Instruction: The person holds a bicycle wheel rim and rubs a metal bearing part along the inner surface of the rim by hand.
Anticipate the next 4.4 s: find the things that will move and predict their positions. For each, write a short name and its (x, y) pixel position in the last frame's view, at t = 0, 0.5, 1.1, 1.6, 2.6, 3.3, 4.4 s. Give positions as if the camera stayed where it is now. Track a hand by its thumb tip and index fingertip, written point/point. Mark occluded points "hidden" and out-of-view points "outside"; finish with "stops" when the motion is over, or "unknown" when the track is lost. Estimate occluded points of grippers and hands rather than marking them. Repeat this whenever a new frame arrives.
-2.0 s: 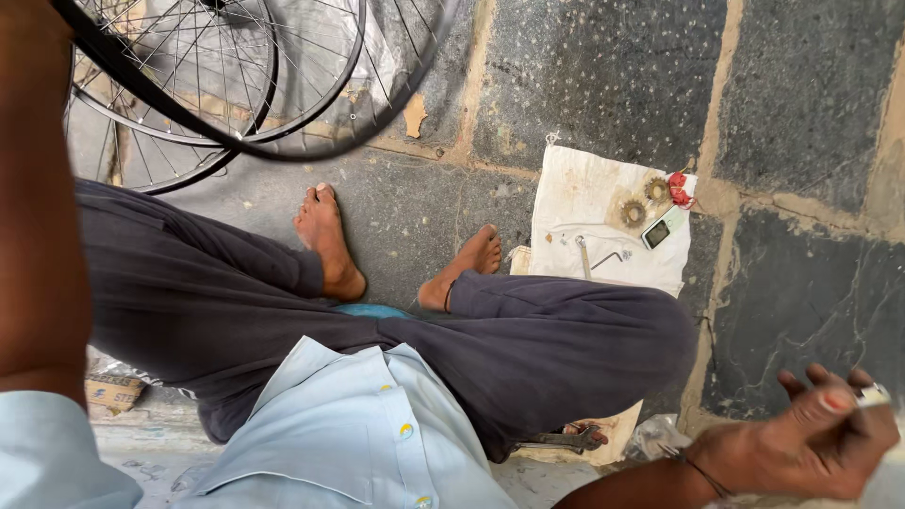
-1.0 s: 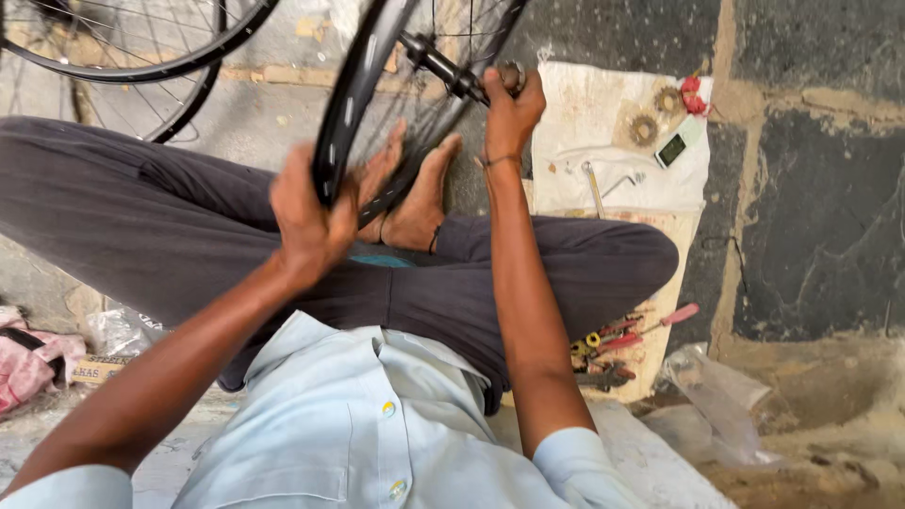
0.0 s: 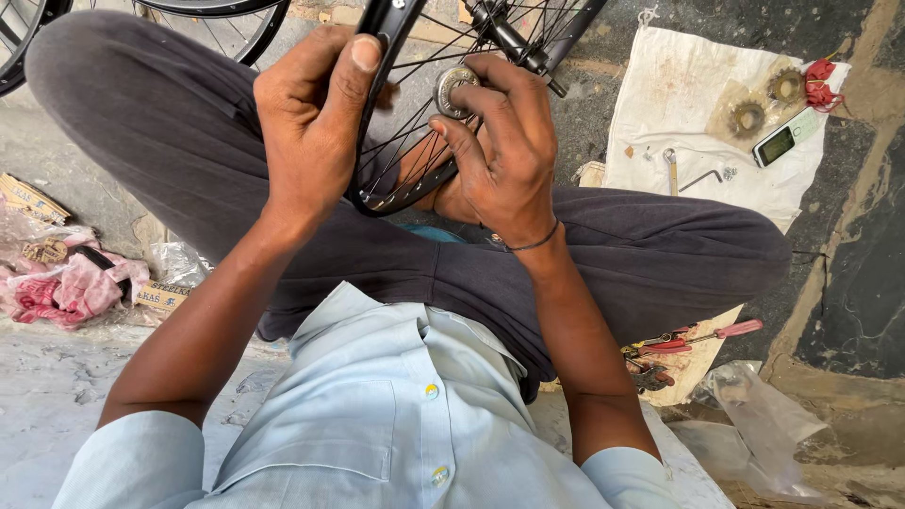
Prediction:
black spoked bicycle wheel: (488, 49) (459, 44) (472, 47) (484, 64) (472, 76) (411, 55) (404, 68)
round metal ring (spoke key): (457, 92) (457, 85) (422, 87) (404, 61) hidden (305, 102) (298, 99)
left hand: (366, 48)/(372, 14) (242, 24)/(247, 2) (330, 73)/(341, 41) (335, 73)/(347, 39) (304, 55)/(316, 63) (252, 97)/(268, 93) (239, 91)/(274, 103)
right hand: (436, 119)/(459, 93) (430, 118)/(457, 89) (400, 120)/(429, 81) (395, 98)/(396, 50) unknown

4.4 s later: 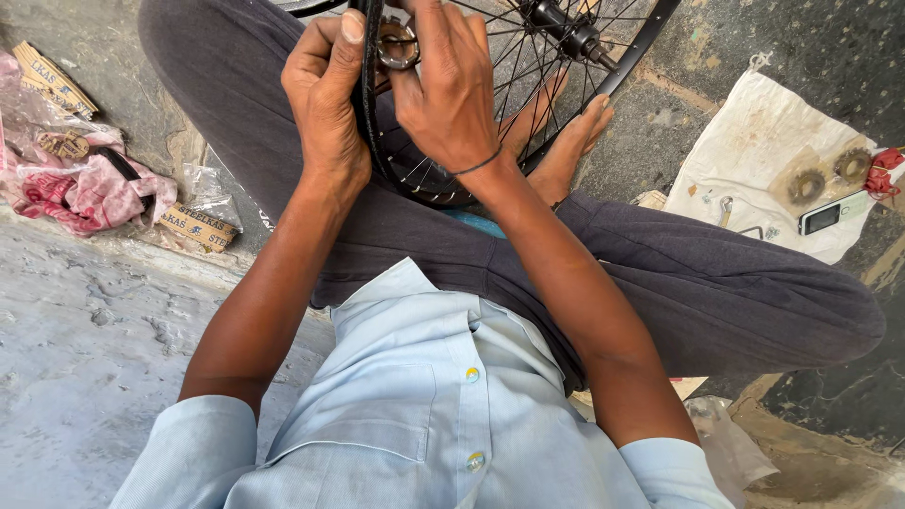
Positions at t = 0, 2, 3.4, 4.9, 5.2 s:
black spoked bicycle wheel: (523, 40) (527, 40) (570, 52) (574, 58) (577, 57)
round metal ring (spoke key): (397, 44) hidden (421, 84) (433, 66) (435, 48)
left hand: (345, 21)/(370, 41) outside/(369, 24) (380, 67)/(397, 63) (393, 48)/(398, 68) (385, 25)/(398, 21)

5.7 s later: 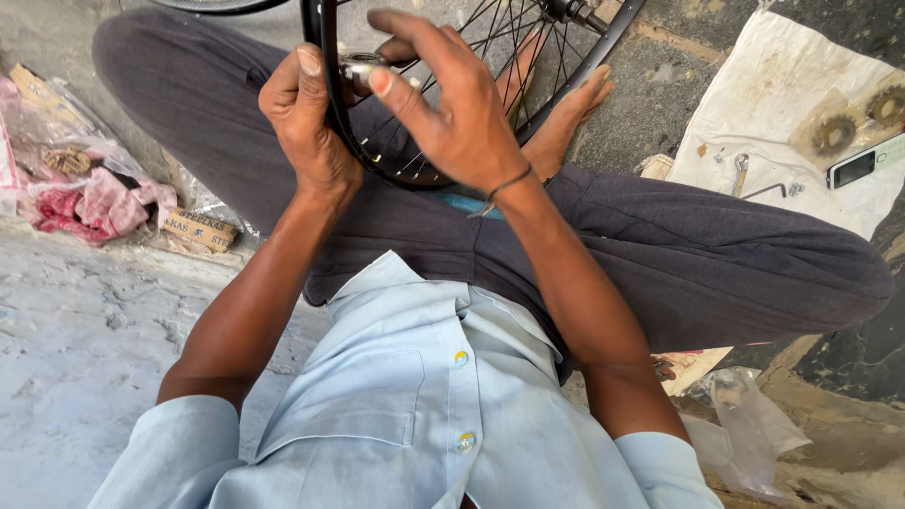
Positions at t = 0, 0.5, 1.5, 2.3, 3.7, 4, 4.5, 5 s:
black spoked bicycle wheel: (502, 28) (497, 16) (489, 17) (493, 18) (498, 14) (506, 14) (498, 7) (498, 7)
round metal ring (spoke key): (362, 69) (377, 81) (369, 80) (392, 30) (353, 52) (363, 49) (398, 2) (359, 62)
left hand: (304, 60)/(341, 97) (320, 65)/(340, 90) (313, 62)/(343, 76) outside/(341, 33) (303, 42)/(327, 47) (306, 43)/(332, 39) outside/(322, 4) (310, 38)/(334, 54)
right hand: (381, 95)/(379, 57) (384, 97)/(375, 40) (370, 89)/(373, 17) (379, 55)/(397, 48) (368, 67)/outside (374, 60)/(360, 2) (387, 31)/(400, 2) (379, 72)/(367, 34)

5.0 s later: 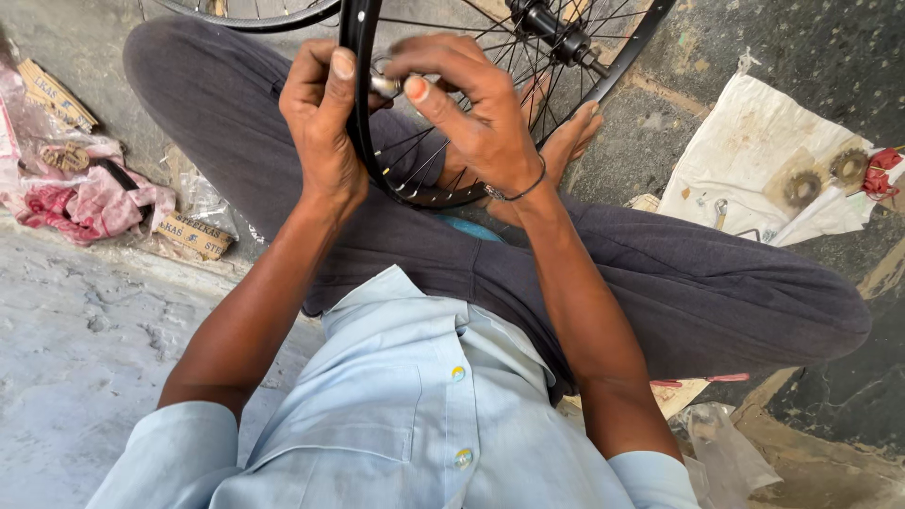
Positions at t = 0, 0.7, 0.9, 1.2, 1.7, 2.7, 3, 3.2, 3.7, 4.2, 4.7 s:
black spoked bicycle wheel: (520, 40) (535, 49) (529, 50) (538, 45) (528, 48) (533, 56) (534, 59) (541, 57) (532, 55) (544, 55) (534, 37)
round metal ring (spoke key): (385, 81) (409, 73) (406, 67) (411, 63) (411, 59) (402, 68) (399, 62) (406, 68) (393, 52) (408, 50) (444, 49)
left hand: (341, 56)/(359, 71) (361, 58)/(382, 58) (364, 52)/(385, 60) (370, 49)/(386, 54) outside/(368, 29) (355, 56)/(369, 51) (357, 55)/(374, 47) (362, 56)/(377, 49) (346, 46)/(367, 73) (367, 49)/(387, 56) outside/(364, 3)
right hand: (404, 92)/(394, 56) (413, 84)/(419, 57) (404, 102)/(410, 51) (406, 87)/(415, 29) (406, 77)/(419, 56) (412, 115)/(418, 65) (408, 117)/(423, 62) (406, 76)/(420, 32) (403, 75)/(422, 46) (405, 79)/(421, 13) (436, 71)/(456, 39)

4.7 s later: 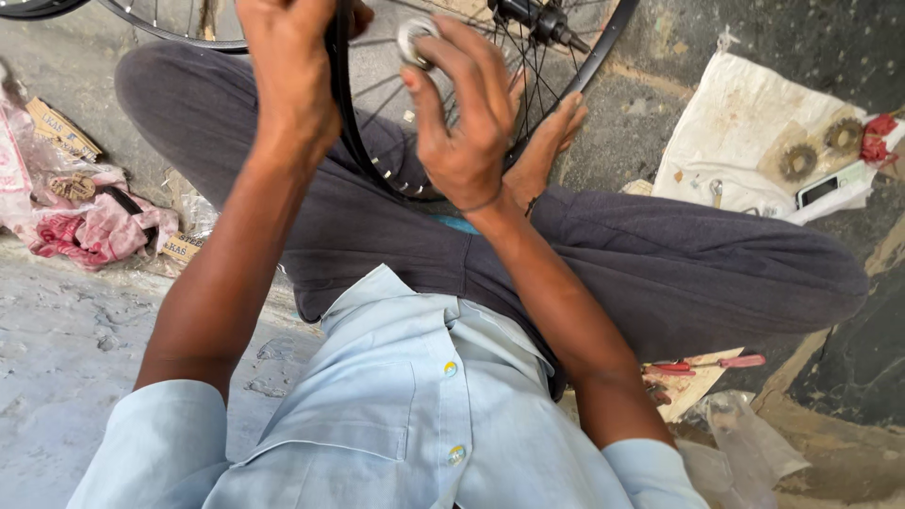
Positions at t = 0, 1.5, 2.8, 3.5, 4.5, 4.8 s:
black spoked bicycle wheel: (506, 25) (501, 37) (510, 32) (521, 30) (536, 30) (518, 38)
round metal ring (spoke key): (419, 42) (386, 80) (381, 24) (385, 33) outside (406, 62)
left hand: outside/(342, 6) (340, 64)/(365, 78) (329, 12)/(340, 20) (340, 13)/(355, 22) outside (348, 39)/(353, 84)
right hand: (413, 63)/(430, 32) (385, 97)/(402, 39) (388, 58)/(383, 1) (389, 48)/outside (420, 19)/outside (413, 77)/(424, 30)

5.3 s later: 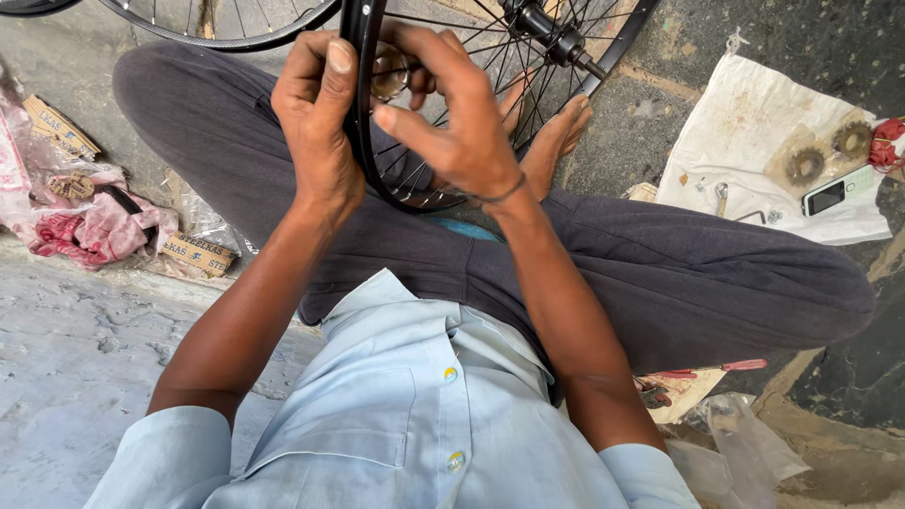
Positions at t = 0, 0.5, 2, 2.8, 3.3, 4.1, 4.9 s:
black spoked bicycle wheel: (512, 42) (513, 40) (520, 35) (526, 41) (534, 44) hidden (521, 39)
round metal ring (spoke key): (389, 72) (392, 65) (417, 48) (394, 56) (406, 50) (446, 32) (390, 73)
left hand: (338, 52)/(360, 56) (345, 53)/(366, 61) (339, 31)/(353, 79) (348, 42)/(364, 43) (358, 37)/(368, 45) unknown
right hand: (395, 110)/(398, 58) (403, 74)/(401, 16) (417, 76)/(441, 27) (401, 98)/(409, 41) (400, 77)/(415, 45) (432, 57)/(450, 36) (397, 91)/(394, 40)

